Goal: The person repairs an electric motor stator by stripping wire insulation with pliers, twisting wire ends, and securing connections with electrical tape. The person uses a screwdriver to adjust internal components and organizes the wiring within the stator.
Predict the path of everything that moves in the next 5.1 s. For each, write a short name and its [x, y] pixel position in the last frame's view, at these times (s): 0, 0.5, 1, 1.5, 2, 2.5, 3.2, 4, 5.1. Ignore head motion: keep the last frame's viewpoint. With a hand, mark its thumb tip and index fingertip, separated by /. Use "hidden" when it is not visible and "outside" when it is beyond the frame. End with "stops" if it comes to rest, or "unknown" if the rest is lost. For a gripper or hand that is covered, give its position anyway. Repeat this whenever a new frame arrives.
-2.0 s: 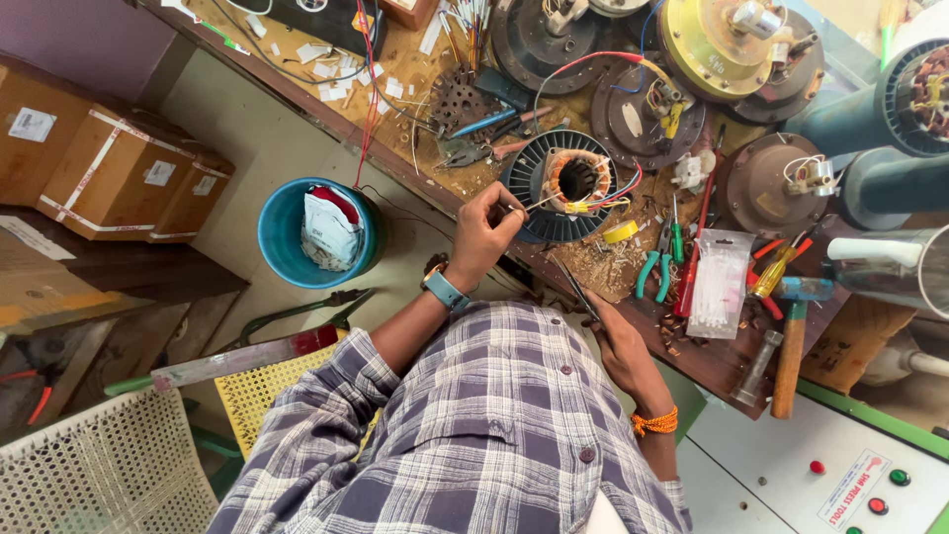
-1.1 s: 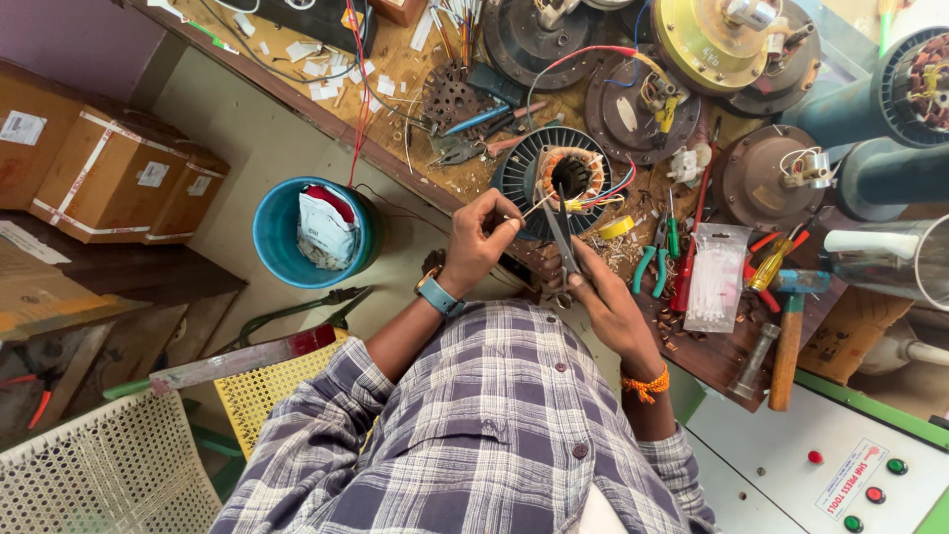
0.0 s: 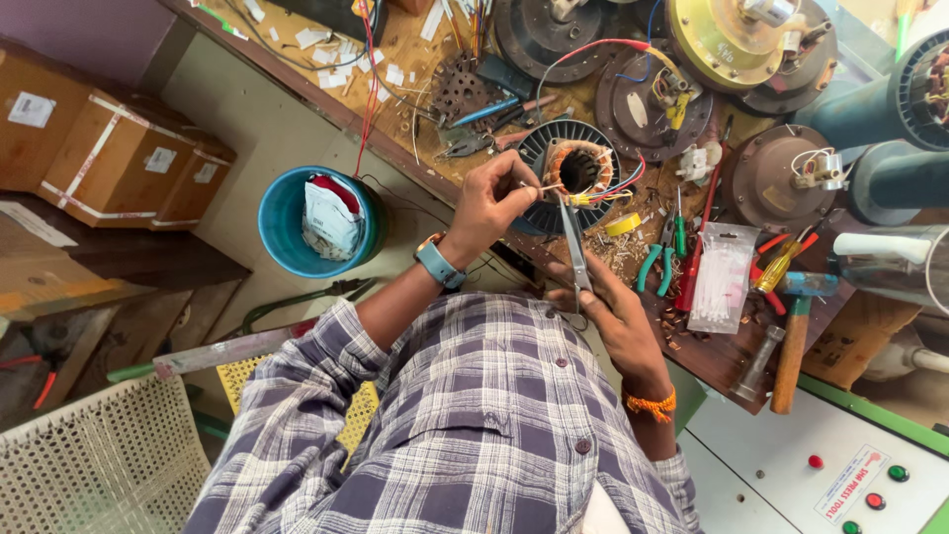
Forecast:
steel scissors: [574, 252] [569, 245] [567, 247] [624, 275] [664, 233] [661, 206] stops
white binding string: [550, 187] [542, 188] [542, 191] [532, 188] [542, 192] [545, 209] [577, 220] [576, 236] [577, 203]
left hand: [530, 191]/[529, 193] [520, 194]/[520, 196] [518, 198]/[521, 201] [514, 193]/[510, 196] [520, 205]/[518, 205] [536, 222]/[537, 215] [539, 214]/[543, 207] [563, 237]/[568, 229] [576, 122]/[571, 115]
right hand: [582, 292]/[576, 247] [577, 283]/[568, 238] [574, 285]/[567, 243] [624, 316]/[624, 271] [684, 244]/[692, 233] [560, 234]/[555, 202] [605, 233]/[604, 234] [578, 244]/[579, 242] [605, 217]/[599, 218]

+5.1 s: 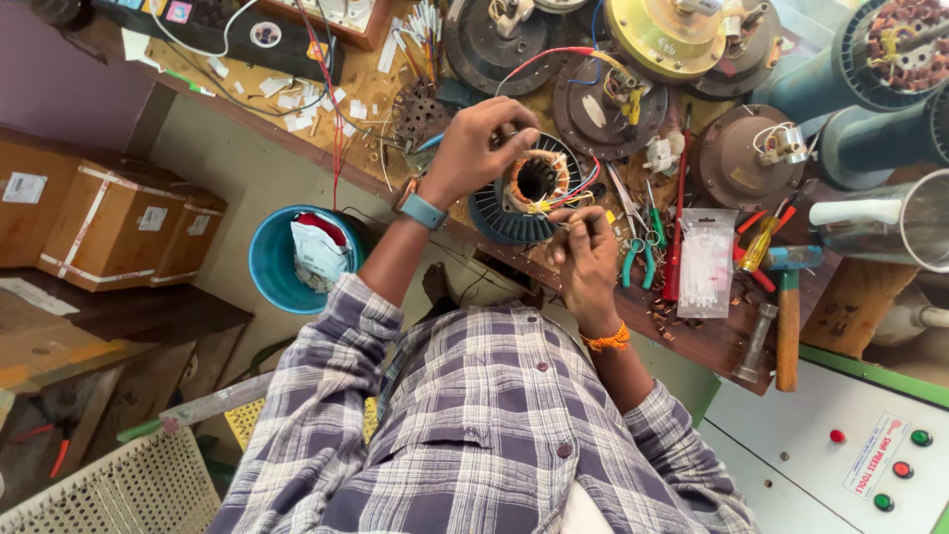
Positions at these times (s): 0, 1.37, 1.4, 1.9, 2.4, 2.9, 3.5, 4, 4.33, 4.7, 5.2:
motor stator in blue finned housing: [528, 187] [528, 187] [528, 187] [528, 187] [528, 187] [528, 187] [582, 201] [559, 198] [559, 190] [551, 204] [547, 205]
green-handled screwdriver: [655, 217] [655, 217] [655, 217] [655, 217] [655, 217] [655, 217] [655, 217] [653, 206] [682, 188] [657, 259] [595, 252]
white binding string: [552, 211] [555, 214] [556, 214] [561, 210] [553, 212] [578, 217] hidden hidden hidden hidden [582, 208]
left hand: [537, 135]/[532, 129] [546, 224]/[550, 210] [545, 223]/[548, 211] [554, 217]/[566, 196] [550, 210]/[536, 214] [573, 212]/[563, 202] [583, 199]/[604, 179] [555, 186]/[568, 157] [553, 172]/[565, 137] [561, 190]/[577, 184] [565, 192]/[572, 184]
right hand: [580, 222]/[575, 223] [552, 224]/[594, 162] [553, 224]/[594, 162] [560, 221]/[614, 146] [552, 225]/[581, 161] [573, 216]/[577, 214] [644, 209]/[642, 206] [652, 216]/[670, 205] [679, 203]/[696, 177] [633, 247]/[646, 222] [584, 244]/[592, 229]

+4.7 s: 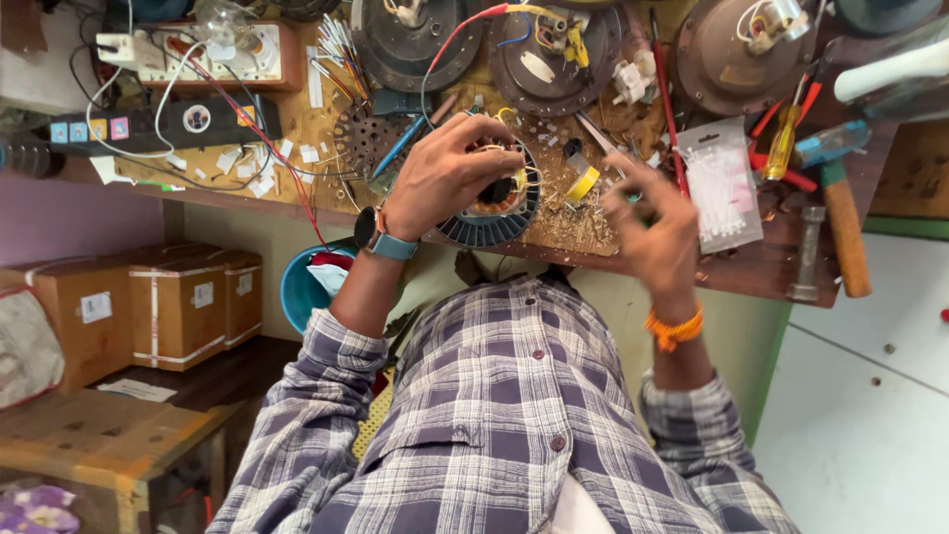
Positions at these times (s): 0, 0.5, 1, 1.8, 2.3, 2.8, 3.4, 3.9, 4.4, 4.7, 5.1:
motor stator in blue finned housing: [497, 193] [494, 196] [500, 195] [503, 188] [497, 184] [499, 184] [493, 177] stops
green-handled screwdriver: [641, 205] [561, 226] [552, 216] [593, 210] [571, 162] [564, 163] [572, 168] [564, 151] [553, 152] stops
white binding string: hidden [532, 185] [532, 185] [532, 173] [531, 166] [526, 160] [530, 164] [525, 163] stops
left hand: [507, 173]/[518, 162] [512, 173]/[515, 163] [515, 168]/[516, 165] [505, 164]/[515, 157] [503, 163]/[510, 146] [518, 157]/[522, 138] [461, 169]/[478, 113] [515, 179]/[504, 143] [520, 162]/[507, 146] [518, 161]/[507, 141] [515, 167]/[507, 149]
right hand: [609, 201]/[617, 168] [548, 220]/[552, 201] [546, 215]/[551, 190] [583, 204]/[583, 181] [540, 164]/[545, 163] [532, 162]/[533, 152] [538, 165]/[541, 157] [541, 165]/[538, 156] [532, 161]/[531, 150] stops

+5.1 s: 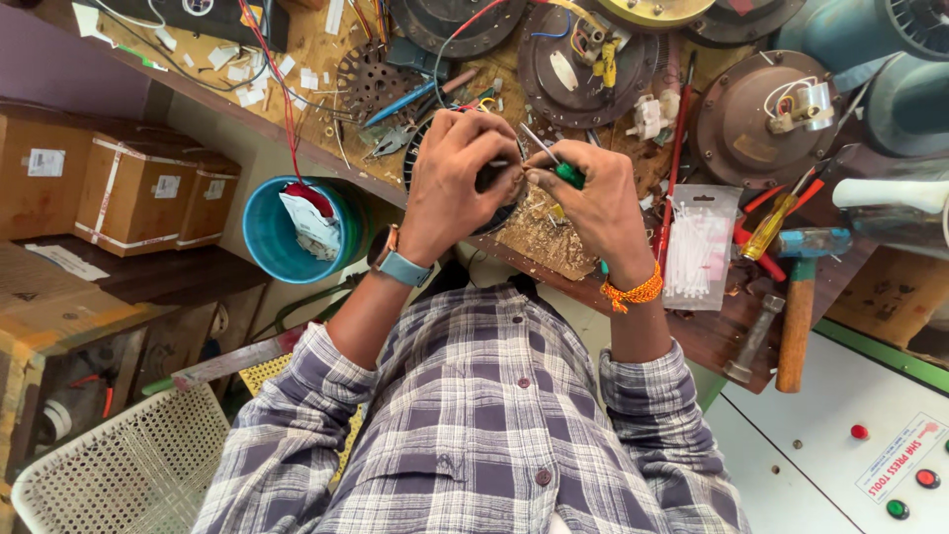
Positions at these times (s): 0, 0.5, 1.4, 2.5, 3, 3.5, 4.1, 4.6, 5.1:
green-handled screwdriver: [560, 166] [565, 168] [565, 215] [561, 208] [550, 204] [549, 202] [549, 207] [549, 205] [558, 214]
left hand: [514, 174]/[512, 155] [508, 178]/[503, 125] [523, 170]/[519, 140] [511, 179]/[520, 140] [513, 182]/[519, 141] [515, 183]/[522, 141] [519, 182]/[526, 139] [523, 170]/[523, 140] [522, 172]/[522, 145]
right hand: [534, 175]/[535, 162] [536, 171]/[540, 163] [544, 217]/[556, 181] [555, 209]/[555, 180] [550, 213]/[551, 181] [553, 215]/[552, 182] [548, 215]/[554, 181] [548, 211]/[557, 187] [552, 219]/[558, 190]

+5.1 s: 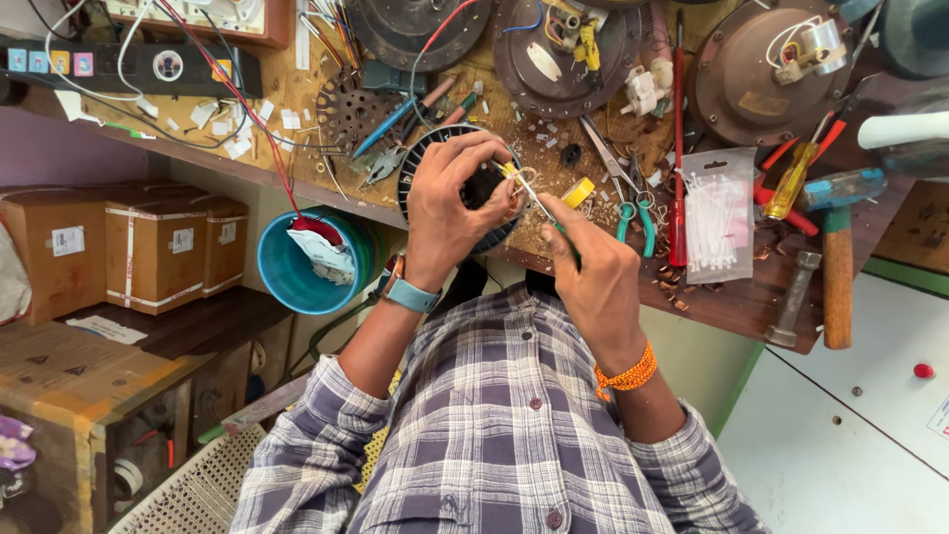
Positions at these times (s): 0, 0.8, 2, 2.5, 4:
motor stator in blue finned housing: [477, 185] [477, 189] [475, 198] [486, 204] [493, 155]
green-handled screwdriver: [552, 221] [549, 225] [579, 189] [563, 189] [554, 214]
white binding string: [525, 175] [525, 175] [525, 175] [525, 185] [513, 208]
left hand: [508, 184]/[501, 156] [508, 183]/[501, 159] [466, 163]/[458, 148] [497, 179]/[506, 159] [512, 209]/[508, 200]
right hand: [546, 228]/[548, 196] [540, 224]/[540, 191] [552, 187]/[553, 165] [531, 186]/[536, 174] [516, 216]/[521, 209]

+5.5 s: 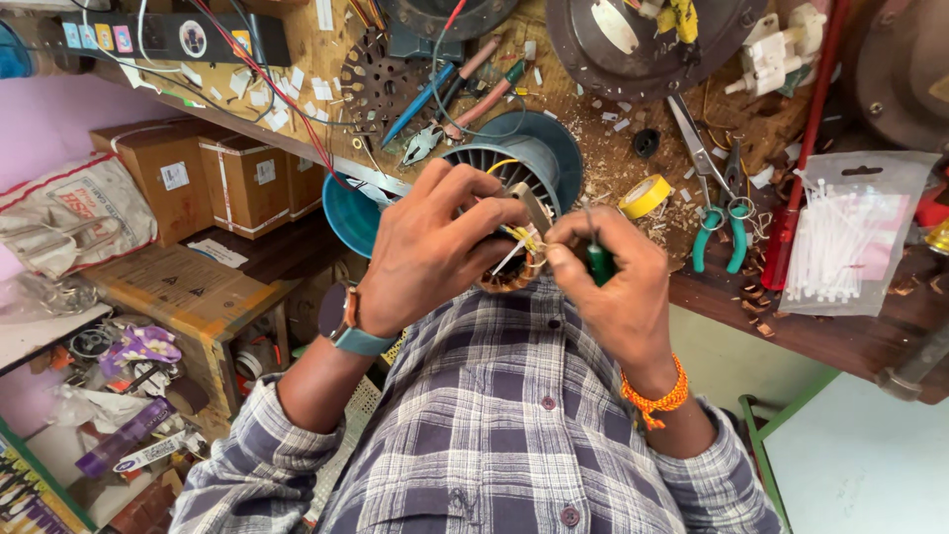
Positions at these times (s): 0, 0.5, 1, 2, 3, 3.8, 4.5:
green-handled screwdriver: [596, 249] [621, 253] [625, 257] [621, 259] [635, 251] stops
white binding string: [540, 248] [560, 260] [558, 261] [553, 256] [560, 252] stops
left hand: [508, 249]/[519, 213] [515, 254]/[529, 226] [509, 241]/[524, 219] [508, 236]/[531, 217] [517, 229]/[532, 212] [504, 242]/[511, 229] [470, 230]/[464, 223]
right hand: [561, 249]/[563, 240] [594, 247]/[591, 248] [595, 259]/[596, 253] [592, 258]/[594, 252] [612, 245]/[608, 240] [611, 239]/[605, 239] [607, 236]/[603, 234]

